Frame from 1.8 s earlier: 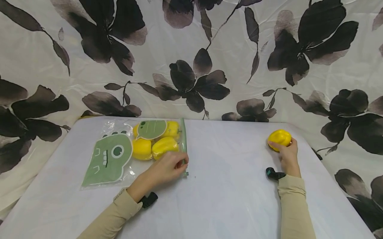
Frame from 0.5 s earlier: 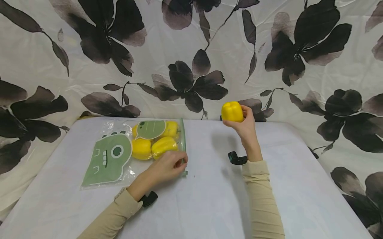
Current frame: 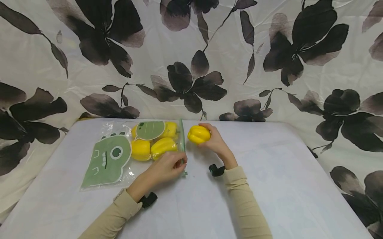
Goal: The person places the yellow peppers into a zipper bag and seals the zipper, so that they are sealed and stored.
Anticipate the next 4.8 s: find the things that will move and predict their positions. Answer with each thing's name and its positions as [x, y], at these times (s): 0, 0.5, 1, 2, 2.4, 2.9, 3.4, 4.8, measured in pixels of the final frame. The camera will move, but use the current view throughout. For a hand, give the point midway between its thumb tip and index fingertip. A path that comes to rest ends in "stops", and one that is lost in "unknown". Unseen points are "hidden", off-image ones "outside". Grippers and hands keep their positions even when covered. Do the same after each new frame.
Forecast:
yellow bell pepper: [199, 135] [188, 144] [190, 149] [176, 146] [173, 147] [166, 149] stops
left hand: [180, 164] [181, 164] [181, 164] [181, 162] [182, 161] [182, 161] [181, 156] [177, 169]
right hand: [193, 134] [183, 143] [189, 144] [186, 150] [185, 152] [184, 154] [185, 150] [179, 167]

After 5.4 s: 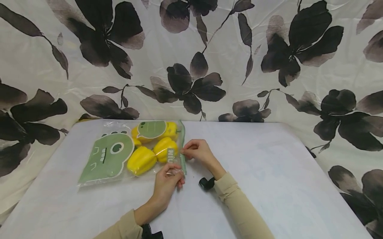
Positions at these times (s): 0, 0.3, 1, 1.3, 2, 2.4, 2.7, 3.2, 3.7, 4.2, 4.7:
left hand: [177, 170] [177, 170] [177, 171] [178, 171] [177, 172] [177, 172] [178, 172] [178, 173] [178, 170] [163, 163] [93, 146]
right hand: [177, 152] [177, 156] [178, 145] [177, 142] [174, 132] [173, 125] [174, 120] [176, 131] [179, 144] stops

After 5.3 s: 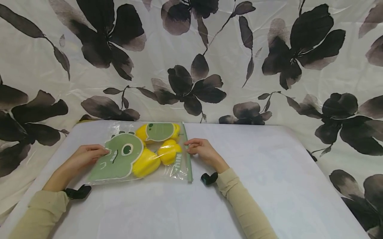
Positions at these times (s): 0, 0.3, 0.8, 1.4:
yellow bell pepper: [169, 152] [187, 150] [209, 148] hidden
clear zipper bag with green dinosaur print: [142, 152] [162, 150] [185, 147] hidden
left hand: [107, 152] [127, 149] [147, 142] unknown
right hand: [182, 147] [198, 146] [216, 143] unknown

